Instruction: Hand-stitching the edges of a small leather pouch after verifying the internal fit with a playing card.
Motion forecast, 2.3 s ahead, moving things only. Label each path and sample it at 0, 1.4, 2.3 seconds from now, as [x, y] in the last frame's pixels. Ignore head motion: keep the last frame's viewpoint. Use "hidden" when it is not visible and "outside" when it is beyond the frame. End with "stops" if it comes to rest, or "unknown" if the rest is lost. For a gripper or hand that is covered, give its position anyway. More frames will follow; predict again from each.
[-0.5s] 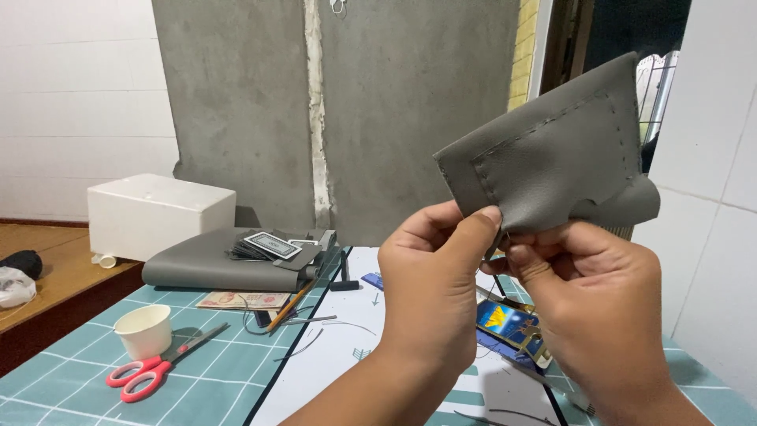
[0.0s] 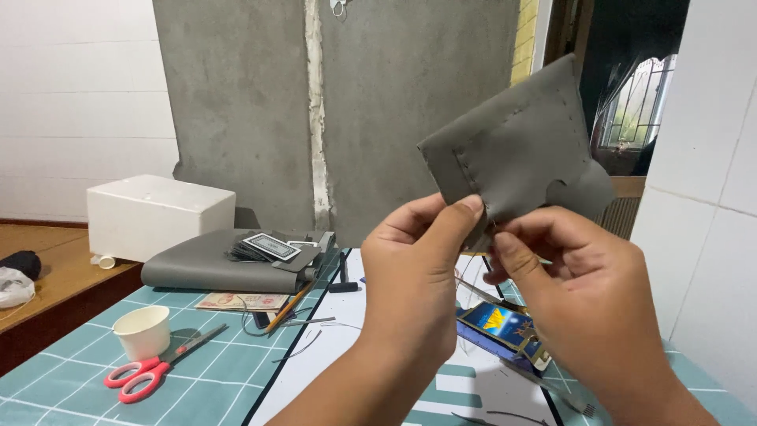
grey leather pouch: [518, 154] [532, 158] [541, 155]

